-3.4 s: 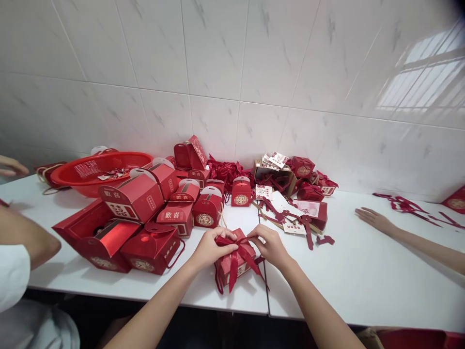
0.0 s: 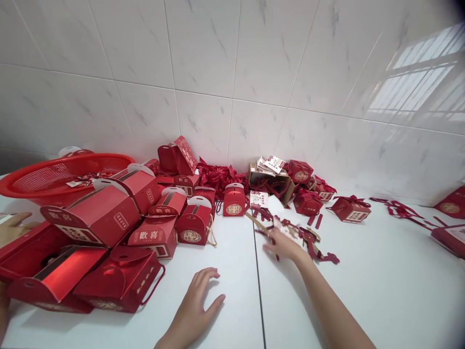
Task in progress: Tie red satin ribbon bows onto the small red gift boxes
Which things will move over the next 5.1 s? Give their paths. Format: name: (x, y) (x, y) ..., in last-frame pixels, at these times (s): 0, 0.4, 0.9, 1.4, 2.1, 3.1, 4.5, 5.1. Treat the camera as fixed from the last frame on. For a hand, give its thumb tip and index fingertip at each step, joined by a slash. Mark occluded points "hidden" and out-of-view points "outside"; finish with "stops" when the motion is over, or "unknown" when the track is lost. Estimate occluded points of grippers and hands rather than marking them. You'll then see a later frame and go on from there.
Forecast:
small red gift box with red cord handle: (234, 201) (234, 201) (234, 201) (234, 201) (234, 202) (224, 249) (219, 292) (218, 294)
bunch of dark red ribbon scraps: (311, 244) (309, 241) (305, 238) (309, 210) hidden hidden hidden hidden
left hand: (218, 294)/(220, 281) (218, 293)/(221, 281) (218, 292)/(220, 280) (218, 292)/(220, 281) (214, 293)/(216, 279) (207, 285)/(196, 263) (224, 278)/(228, 272) (224, 265)/(226, 272)

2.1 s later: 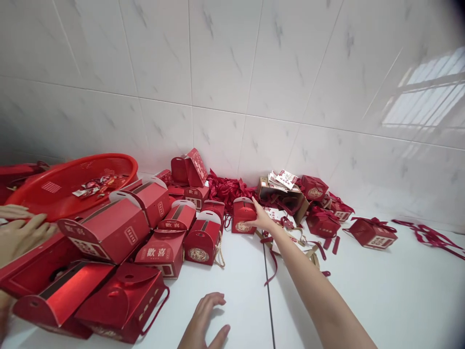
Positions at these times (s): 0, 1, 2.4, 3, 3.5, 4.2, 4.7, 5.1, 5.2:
small red gift box with red cord handle: (244, 216) (234, 271) (229, 327) (230, 332) (230, 330) (225, 339) (226, 342) (228, 331) (228, 331)
red satin ribbon: hidden hidden (317, 317) (323, 327) outside (277, 319) (218, 310) (226, 293) (228, 293)
left hand: (222, 324)/(225, 306) (215, 314)/(204, 285) (236, 309)/(241, 303) (236, 295)/(239, 304) (217, 317)/(215, 293) (200, 312)/(193, 297) (198, 295)/(195, 307) (164, 339)/(166, 337) (177, 336)/(177, 337)
right hand: (244, 224)/(248, 197) (267, 193)/(260, 194) (257, 290)/(260, 290) (255, 296)/(251, 283) (311, 339)/(315, 340) (214, 295)/(209, 305) (227, 293)/(223, 284) (257, 328)/(249, 336) (256, 321)/(246, 314)

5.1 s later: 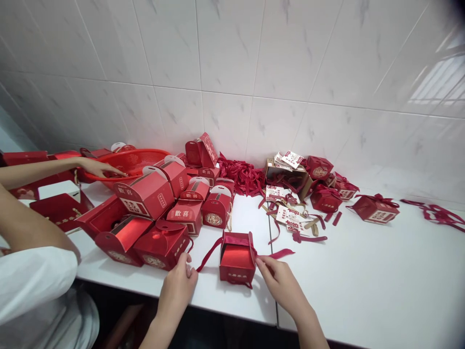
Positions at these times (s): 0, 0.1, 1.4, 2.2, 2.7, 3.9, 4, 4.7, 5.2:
red satin ribbon: (236, 242) (237, 243) (242, 244) (241, 246) (239, 247) (245, 211) (243, 215) (248, 214) (240, 247)
left hand: (192, 270)/(193, 268) (201, 267)/(201, 269) (232, 216)/(228, 213) (234, 198)/(230, 194) (232, 191)/(232, 189) (245, 212)/(242, 185) (240, 211)/(240, 188) (223, 209)/(225, 193) (186, 248)/(197, 251)
right hand: (259, 260)/(254, 268) (258, 257)/(252, 256) (271, 220)/(268, 216) (273, 203)/(268, 203) (272, 193)/(264, 202) (252, 210)/(244, 213) (253, 213)/(241, 217) (277, 215)/(271, 214) (308, 254)/(308, 259)

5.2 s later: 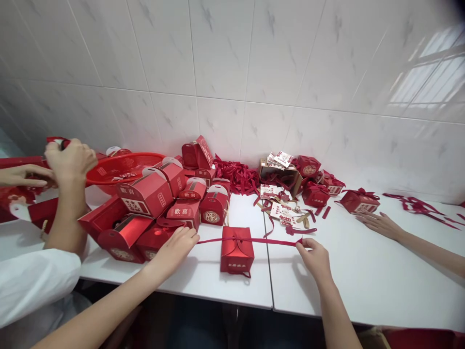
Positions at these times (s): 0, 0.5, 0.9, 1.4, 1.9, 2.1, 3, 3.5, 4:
left hand: (186, 242)/(197, 246) (220, 233)/(220, 233) (228, 237)/(225, 234) (233, 239)/(235, 226) (232, 240)/(234, 227) (230, 236)/(231, 226) (227, 244)/(228, 252) (232, 245)/(244, 240) (237, 245)/(242, 248)
right hand: (298, 243)/(298, 248) (266, 233)/(262, 228) (250, 234)/(252, 228) (245, 244)/(242, 232) (242, 254)/(238, 231) (244, 249)/(241, 232) (256, 233)/(255, 240) (242, 246)/(240, 250) (250, 253)/(248, 252)

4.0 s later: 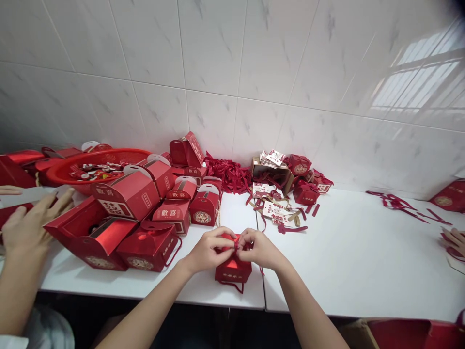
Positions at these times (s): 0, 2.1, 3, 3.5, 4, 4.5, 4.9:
small red gift box with red cord handle: (233, 262) (368, 246) (392, 243) stops
small red gift box with gold cord handle: (205, 207) (207, 201) (223, 250) (225, 252) stops
red satin ribbon: (237, 244) (371, 234) (390, 233) (401, 233) stops
red satin ribbon: hidden hidden (235, 180) (337, 194) (273, 267) stops
left hand: (229, 247)/(235, 251) (219, 208)/(207, 195) (206, 262)/(228, 247) (213, 256)/(230, 245) (232, 243)/(240, 236) (235, 241)/(242, 233) (236, 239)/(242, 233)
right hand: (242, 255)/(240, 255) (327, 236)/(362, 234) (237, 178)/(236, 174) (357, 166)/(363, 166) (251, 234)/(251, 236) (246, 235)/(247, 233) (246, 236)/(247, 232)

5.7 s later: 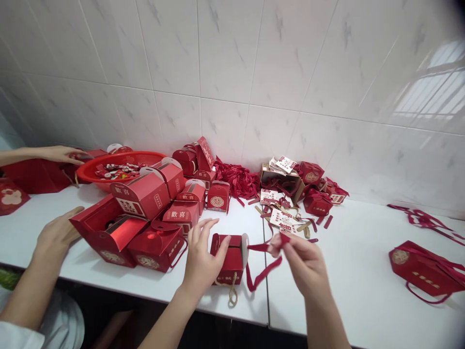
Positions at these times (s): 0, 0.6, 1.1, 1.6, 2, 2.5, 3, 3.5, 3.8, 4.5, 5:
small red gift box with gold cord handle: (229, 259) (234, 259) (228, 266) (228, 264) (232, 259) (232, 259) (237, 260) stops
red satin ribbon: (259, 269) (274, 284) (231, 252) (225, 247) (228, 251) (229, 250) (235, 251) (239, 241) (239, 247) (241, 242) (243, 244)
left hand: (227, 237)/(221, 222) (228, 245)/(220, 230) (218, 249)/(216, 236) (219, 239)/(222, 242) (189, 258)/(192, 259) (207, 243)/(213, 236) (218, 240)/(226, 235) (203, 232)/(207, 229) (207, 248)/(207, 246) (211, 214)/(211, 210) (237, 199)/(239, 198)
right hand: (283, 246)/(272, 250) (319, 260)/(313, 260) (224, 237)/(225, 248) (224, 239)/(222, 240) (263, 265)/(255, 267) (259, 260)/(249, 257) (257, 260)/(248, 260) (280, 244)/(278, 247) unknown

